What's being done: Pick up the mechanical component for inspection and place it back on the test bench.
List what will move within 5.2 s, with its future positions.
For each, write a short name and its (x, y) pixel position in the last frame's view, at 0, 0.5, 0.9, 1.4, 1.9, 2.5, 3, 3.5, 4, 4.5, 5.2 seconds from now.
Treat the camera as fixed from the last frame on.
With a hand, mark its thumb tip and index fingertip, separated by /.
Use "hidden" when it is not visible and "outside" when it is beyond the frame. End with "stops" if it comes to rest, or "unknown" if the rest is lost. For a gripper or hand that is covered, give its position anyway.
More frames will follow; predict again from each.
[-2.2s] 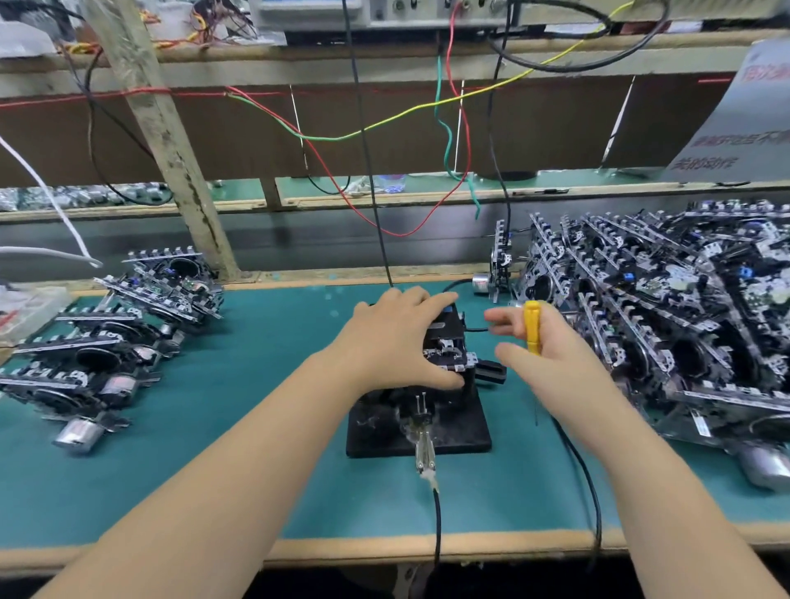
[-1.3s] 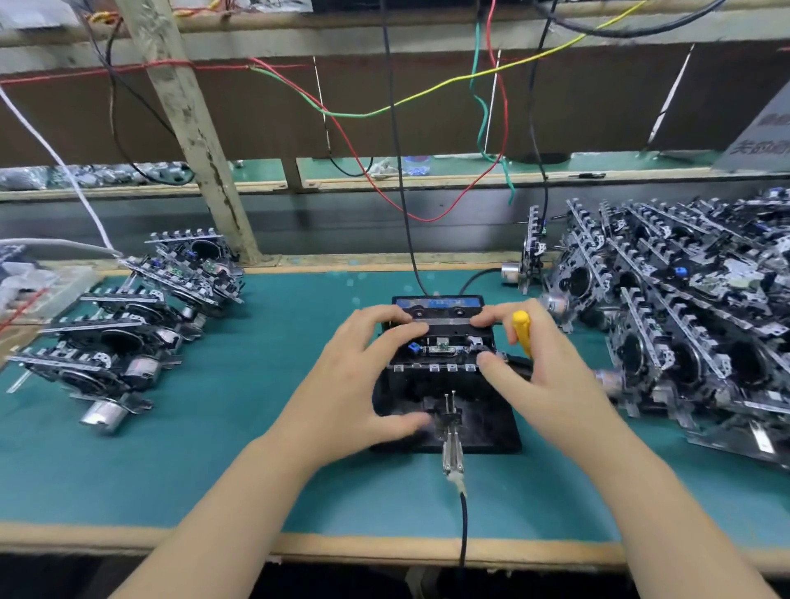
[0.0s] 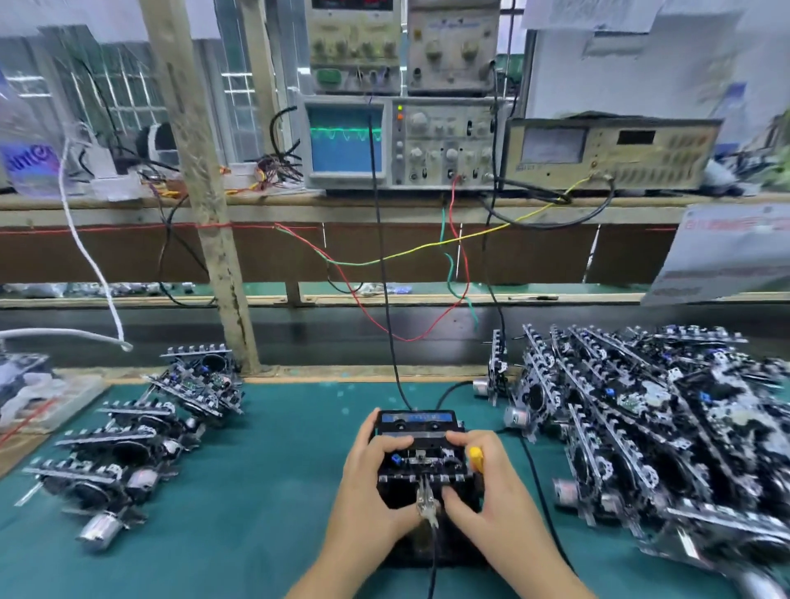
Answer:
yellow-handled screwdriver: (475, 458) (476, 459) (476, 457) (478, 458) (478, 458) (478, 458) (478, 458) (480, 459) (481, 459) (483, 464) (511, 465)
right hand: (443, 492)/(446, 444) (436, 491)/(450, 444) (438, 487)/(452, 443) (439, 488)/(454, 443) (440, 486)/(455, 445) (441, 485)/(454, 443) (443, 485)/(452, 442) (448, 485)/(454, 441) (447, 483)/(454, 439) (449, 482)/(460, 438) (489, 492)/(480, 468)

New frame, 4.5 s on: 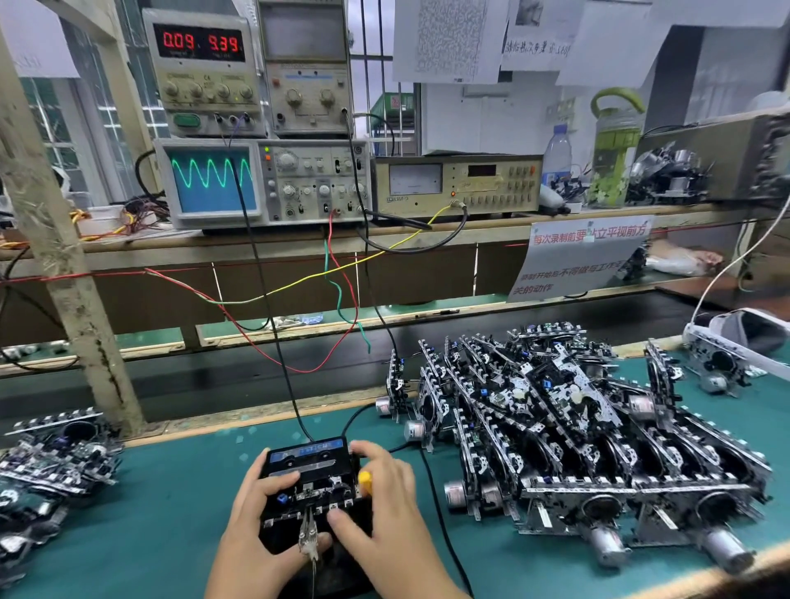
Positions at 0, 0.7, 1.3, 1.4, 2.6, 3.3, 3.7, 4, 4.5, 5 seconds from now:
yellow-handled screwdriver: (365, 482) (393, 476) (388, 472) (389, 475) (377, 487) stops
right hand: (331, 507)/(343, 460) (376, 508)/(362, 487) (361, 525)/(351, 488) (361, 525)/(351, 479) (368, 521)/(355, 488) (359, 528)/(356, 488) (358, 531)/(355, 489) (355, 535)/(354, 489) stops

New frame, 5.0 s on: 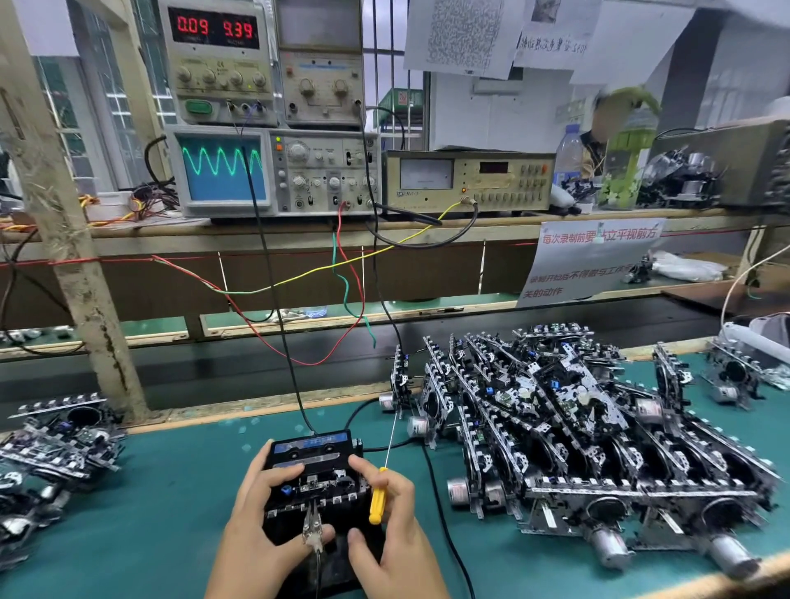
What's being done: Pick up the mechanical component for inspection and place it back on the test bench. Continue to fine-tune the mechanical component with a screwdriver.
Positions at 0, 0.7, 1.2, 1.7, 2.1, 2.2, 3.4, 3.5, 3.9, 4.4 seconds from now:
yellow-handled screwdriver: (383, 477) (381, 477) (373, 457) (373, 455) (376, 458) (377, 460) (376, 452) (379, 450) (377, 453) (343, 449)
black cassette tape with blue label: (312, 452) (311, 451) (310, 452) (307, 452) (307, 453) (308, 454) (305, 457) (310, 454) (315, 446) (205, 503)
metal cassette deck mechanism: (316, 487) (315, 487) (312, 487) (311, 488) (311, 489) (311, 490) (311, 489) (308, 491) (298, 486) (296, 480)
metal test probe with black cable: (312, 526) (312, 524) (314, 525) (313, 524) (315, 525) (315, 524) (319, 588) stops
left hand: (338, 540)/(312, 469) (339, 538)/(312, 467) (337, 535)/(311, 471) (337, 533)/(310, 472) (335, 539)/(309, 471) (336, 537)/(309, 470) (295, 496)/(307, 472) (313, 465)/(302, 474) (331, 452)/(325, 415) (214, 501)/(203, 503)
right hand: (354, 530)/(360, 482) (351, 530)/(361, 483) (335, 508)/(352, 456) (334, 504)/(352, 452) (341, 505)/(355, 456) (342, 505)/(357, 457) (342, 495)/(360, 453) (339, 500)/(361, 450) (349, 497)/(352, 446) (332, 501)/(328, 465)

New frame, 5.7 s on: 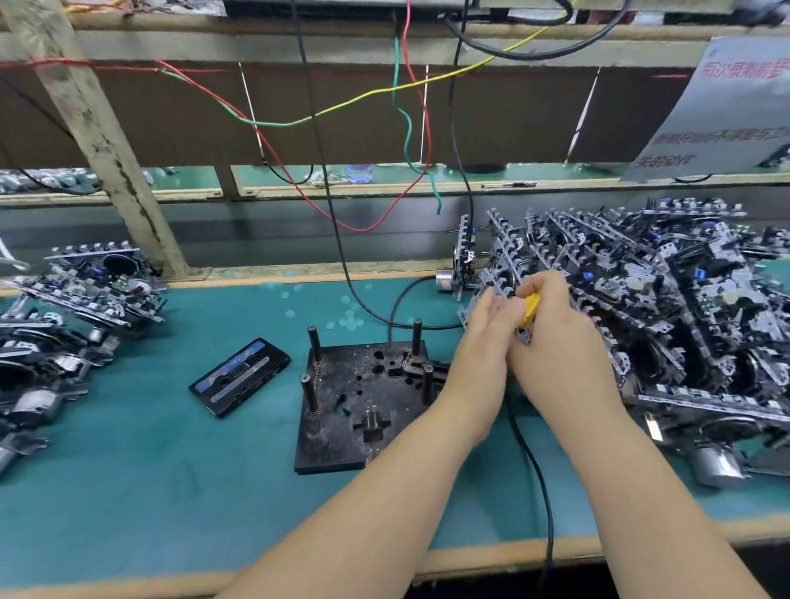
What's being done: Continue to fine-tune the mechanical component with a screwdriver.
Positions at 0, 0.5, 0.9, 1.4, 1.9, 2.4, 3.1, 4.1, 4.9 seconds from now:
yellow-handled screwdriver: (530, 309) (419, 331) (310, 353) (138, 387) (284, 316) (410, 319) (413, 321) (434, 307) (436, 309)
metal cassette deck mechanism: (500, 324) (409, 358) stops
metal cassette deck mechanism: (15, 432) (15, 432) (15, 432) outside (250, 321) (366, 353) stops
left hand: (533, 297)/(515, 292) (525, 336)/(513, 283) (162, 363)/(142, 303) (19, 396)/outside (290, 387)/(156, 242) (326, 402)/(328, 278) (317, 394)/(320, 310) (329, 396)/(322, 291) (326, 398)/(322, 291)

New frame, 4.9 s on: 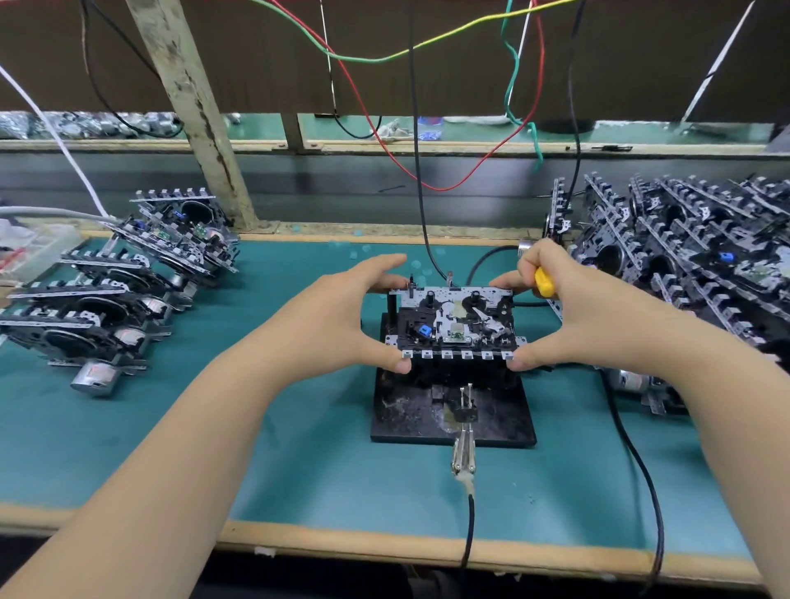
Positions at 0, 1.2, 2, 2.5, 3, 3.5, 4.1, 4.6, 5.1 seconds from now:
yellow-handled screwdriver: (544, 283) (553, 296) (551, 297) (555, 300) (578, 240) (531, 240) (496, 251) (497, 251) (482, 245)
black cassette tape with blue label: hidden (470, 298) (455, 300) (454, 299) (454, 286) (450, 296) stops
metal cassette deck mechanism: (456, 324) (474, 342) (463, 345) (465, 344) (464, 329) (461, 339) (460, 348) stops
metal test probe with black cable: (464, 450) (464, 450) (464, 450) (465, 383) stops
left hand: (406, 368)/(406, 253) (441, 310)/(453, 300) (446, 401)/(451, 314) (476, 391)/(462, 324) (481, 383)/(456, 305) (472, 380)/(457, 315) (469, 382)/(453, 313) (467, 384)/(459, 317) (468, 382)/(457, 321)
right hand: (504, 369)/(528, 292) (495, 332)/(528, 300) (498, 294)/(534, 290) (499, 295)/(534, 289) (589, 218)/(531, 228) (506, 246)/(527, 233) (475, 255)/(493, 248) (475, 254)/(494, 246) (454, 241)/(461, 216)

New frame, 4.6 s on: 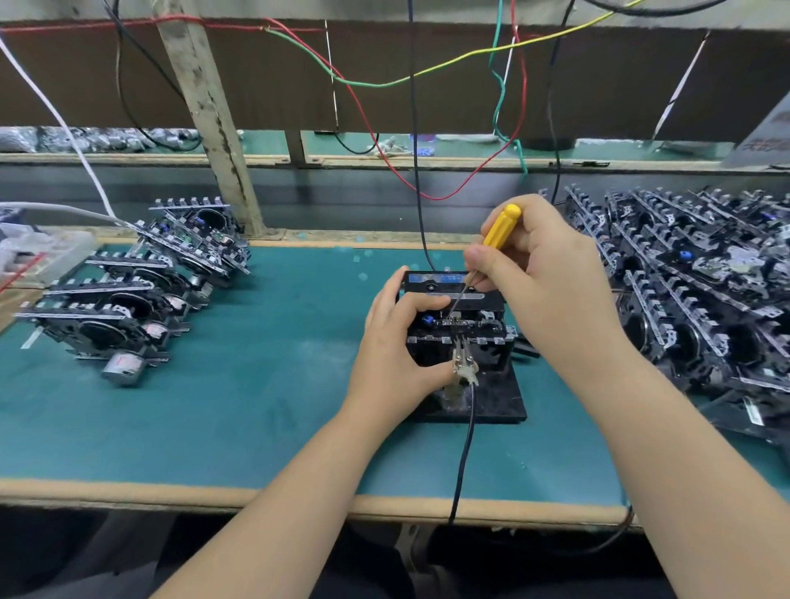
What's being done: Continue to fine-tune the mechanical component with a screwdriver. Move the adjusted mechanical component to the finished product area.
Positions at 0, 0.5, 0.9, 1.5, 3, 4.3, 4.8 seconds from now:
yellow-handled screwdriver: (489, 246) (477, 240) (479, 232) (469, 238) (523, 307) (500, 320) (503, 281)
black cassette tape with blue label: (446, 289) (451, 287) (452, 275) (452, 250) (581, 273) (464, 242) (541, 339)
metal cassette deck mechanism: (459, 325) (458, 325) (456, 329) (442, 330) (464, 328) (453, 319) (462, 286)
metal test probe with black cable: (464, 362) (464, 361) (464, 368) (458, 365) (465, 360) (469, 428) (469, 428)
left hand: (465, 368)/(457, 305) (465, 366)/(456, 308) (467, 373)/(455, 315) (470, 367)/(445, 307) (480, 380)/(457, 305) (403, 283)/(372, 254) (416, 299)/(431, 272)
right hand: (470, 249)/(486, 242) (453, 238)/(459, 216) (451, 240)/(450, 208) (435, 251)/(474, 247) (486, 338)/(497, 293) (483, 347)/(489, 297) (490, 299)/(497, 273)

